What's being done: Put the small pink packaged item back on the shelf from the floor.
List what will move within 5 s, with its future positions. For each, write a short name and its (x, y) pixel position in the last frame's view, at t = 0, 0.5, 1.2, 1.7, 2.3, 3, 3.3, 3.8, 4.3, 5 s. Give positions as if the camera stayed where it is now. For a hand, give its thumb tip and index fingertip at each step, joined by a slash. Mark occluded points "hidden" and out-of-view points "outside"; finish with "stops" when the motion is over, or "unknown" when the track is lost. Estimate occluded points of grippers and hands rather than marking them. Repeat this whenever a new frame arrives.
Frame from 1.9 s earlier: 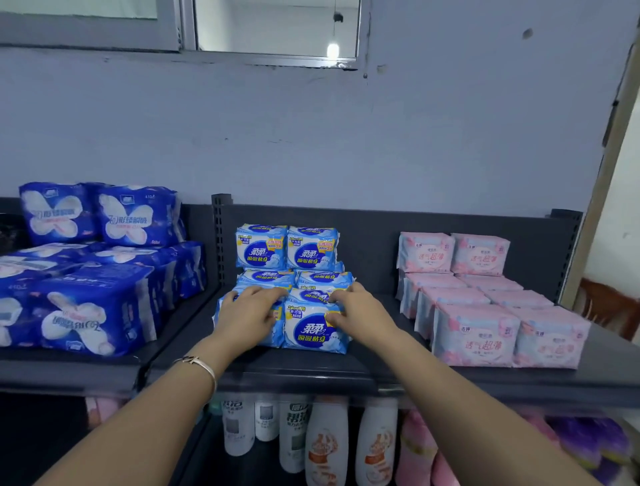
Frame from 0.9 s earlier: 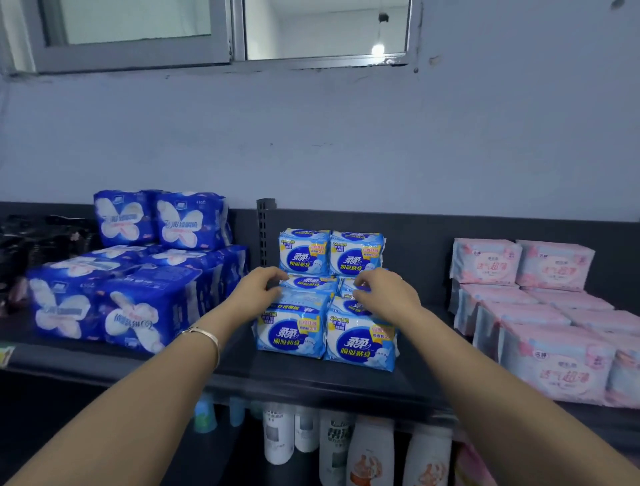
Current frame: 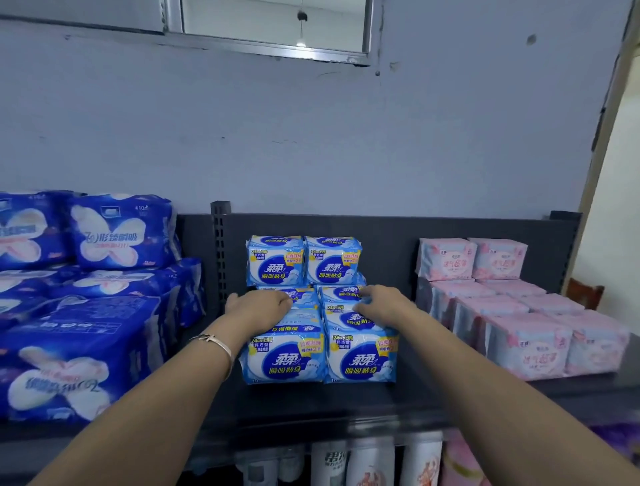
light blue sanitary pad pack: (284, 353) (281, 352) (264, 332) (281, 358) stops
left hand: (290, 294)/(287, 302) (263, 307)/(265, 307) (252, 295)/(248, 295) (264, 328)/(252, 324) (283, 302)/(274, 292) (302, 287)/(295, 284) (278, 262)/(275, 230) (281, 256)/(273, 236) (293, 262)/(281, 233) (249, 279)/(245, 271)
right hand: (354, 304)/(358, 294) (284, 360)/(274, 307) (273, 281)/(276, 288) (291, 362)/(277, 312) (329, 289)/(334, 280) (340, 283)/(351, 271) (329, 259)/(335, 231) (328, 256)/(337, 235) (334, 265)/(345, 237) (253, 284)/(259, 273)

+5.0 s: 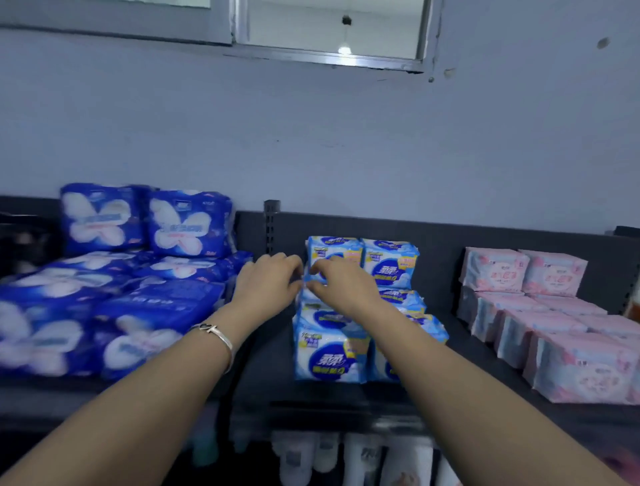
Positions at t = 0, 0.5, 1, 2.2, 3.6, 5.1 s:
left hand: (303, 274)/(299, 266) (124, 339)/(123, 322) (6, 345)/(20, 307) (56, 315)/(68, 274) (129, 206)/(132, 180) (113, 199)/(113, 182)
right hand: (307, 278)/(311, 269) (180, 317)/(189, 296) (132, 334)/(174, 296) (113, 315)/(164, 283) (174, 207)/(182, 189) (168, 200)/(186, 182)

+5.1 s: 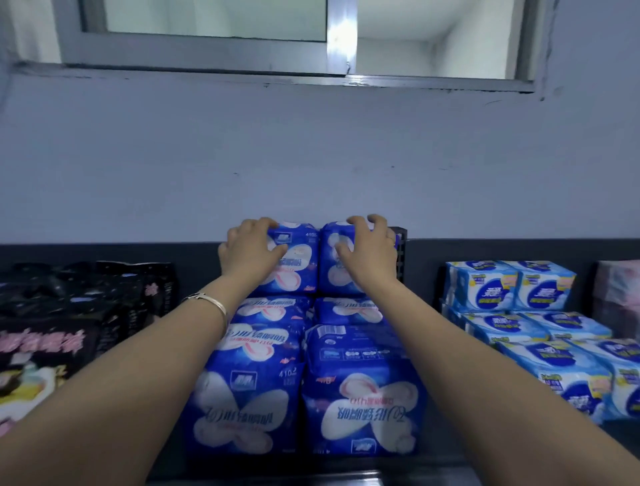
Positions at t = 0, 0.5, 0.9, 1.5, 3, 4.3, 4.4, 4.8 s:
left hand: (282, 242)/(273, 223) (108, 304)/(103, 300) outside outside (64, 284)/(71, 262) (89, 293)/(66, 299) (92, 286)/(80, 293) (92, 291)/(95, 291)
right hand: (342, 239)/(353, 218) (149, 297)/(160, 283) (25, 335)/(71, 285) (21, 349)/(107, 324) (129, 269)/(137, 270) (123, 269)/(131, 274) (127, 266)/(133, 271) (127, 276)/(124, 279)

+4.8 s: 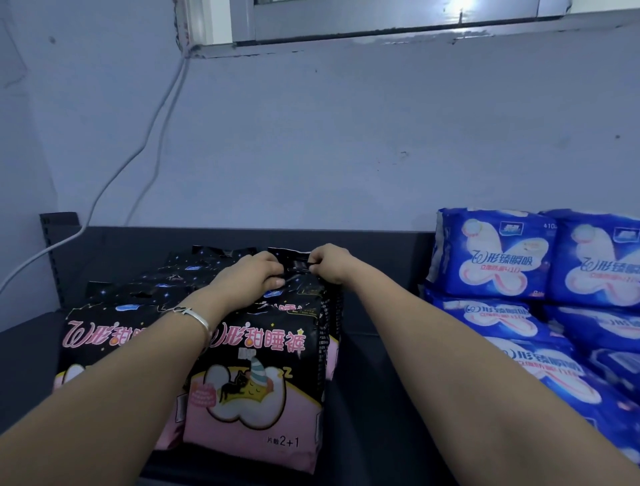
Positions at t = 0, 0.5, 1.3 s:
black and pink sanitary pants pack: (305, 271) (304, 269) (317, 277)
left hand: (281, 280)/(278, 280) (285, 281)/(278, 279) (245, 329)/(222, 296)
right hand: (310, 266)/(308, 269) (313, 263)/(308, 265) (268, 343)/(289, 300)

